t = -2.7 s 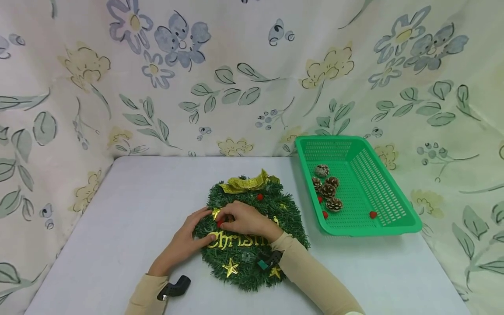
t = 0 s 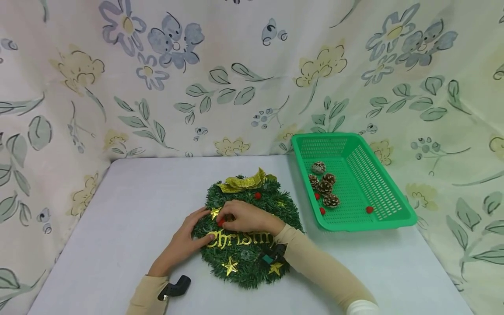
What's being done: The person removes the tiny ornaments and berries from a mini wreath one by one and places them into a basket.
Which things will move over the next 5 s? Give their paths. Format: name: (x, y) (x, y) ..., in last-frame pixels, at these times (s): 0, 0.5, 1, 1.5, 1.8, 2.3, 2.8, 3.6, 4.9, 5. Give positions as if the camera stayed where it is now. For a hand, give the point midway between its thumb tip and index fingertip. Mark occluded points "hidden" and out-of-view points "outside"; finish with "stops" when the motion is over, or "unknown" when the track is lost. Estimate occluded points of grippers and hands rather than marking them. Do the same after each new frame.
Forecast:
small red berry: (221, 223) (226, 218) (231, 216) (235, 212) (238, 208) (245, 205) (252, 200) (260, 194) (276, 185) (277, 184)
right hand: (218, 226) (223, 222) (227, 219) (232, 215) (236, 212) (242, 211) (249, 205) (255, 198) (272, 190) (273, 190)

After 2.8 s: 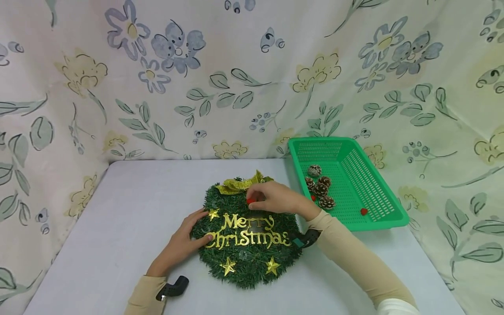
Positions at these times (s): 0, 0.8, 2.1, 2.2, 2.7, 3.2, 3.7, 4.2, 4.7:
small red berry: (250, 201) (258, 195) (274, 186) (275, 185) (280, 183) (286, 180) (291, 176) (298, 172) (304, 169)
right hand: (247, 206) (253, 199) (269, 191) (270, 191) (276, 188) (282, 185) (287, 180) (294, 175) (301, 171)

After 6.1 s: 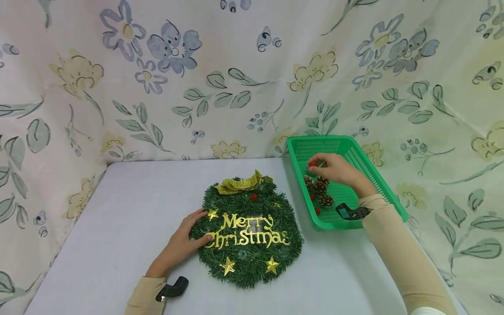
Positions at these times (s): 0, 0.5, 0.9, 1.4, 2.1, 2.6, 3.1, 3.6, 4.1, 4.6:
small red berry: (310, 164) (313, 163) (317, 164) (322, 165) (325, 167) (327, 169) (328, 169) (328, 169) (314, 179) (314, 179)
right hand: (309, 167) (313, 167) (316, 167) (321, 165) (324, 167) stops

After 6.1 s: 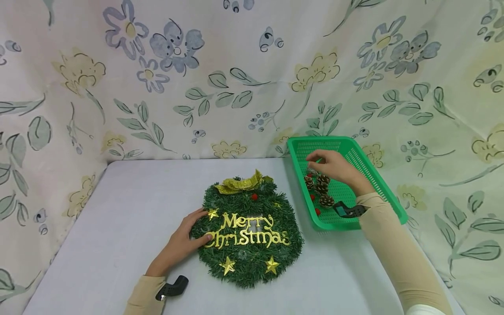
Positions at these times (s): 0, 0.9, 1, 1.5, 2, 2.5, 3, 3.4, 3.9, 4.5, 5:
right hand: (307, 162) (292, 161) (290, 161) (280, 162) (268, 164) (261, 169) (256, 176) (253, 181) (251, 187) (250, 194) (250, 200)

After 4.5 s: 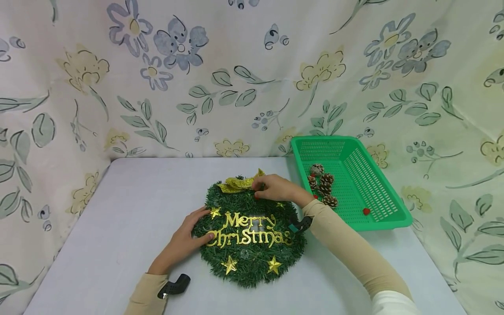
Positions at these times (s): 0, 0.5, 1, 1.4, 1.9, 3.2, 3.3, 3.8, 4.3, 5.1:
right hand: (252, 193) (253, 199) (254, 200) (254, 201) (254, 202) (256, 203) (256, 203) (255, 203) (252, 199) (254, 192)

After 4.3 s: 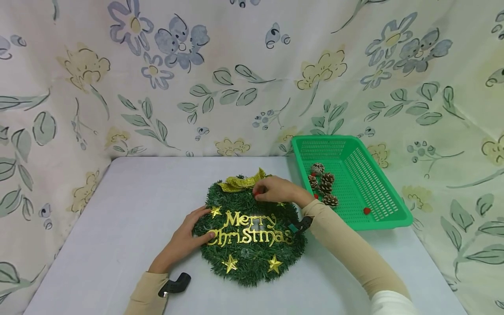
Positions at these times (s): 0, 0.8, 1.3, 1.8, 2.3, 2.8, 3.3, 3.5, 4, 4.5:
small red berry: (257, 193) (258, 186) (260, 182) (264, 180) (268, 178) (273, 175) (277, 173) (280, 172) (285, 170) (291, 168)
right hand: (253, 198) (255, 191) (257, 187) (260, 185) (265, 182) (269, 179) (274, 176) (277, 175) (282, 174) (288, 172)

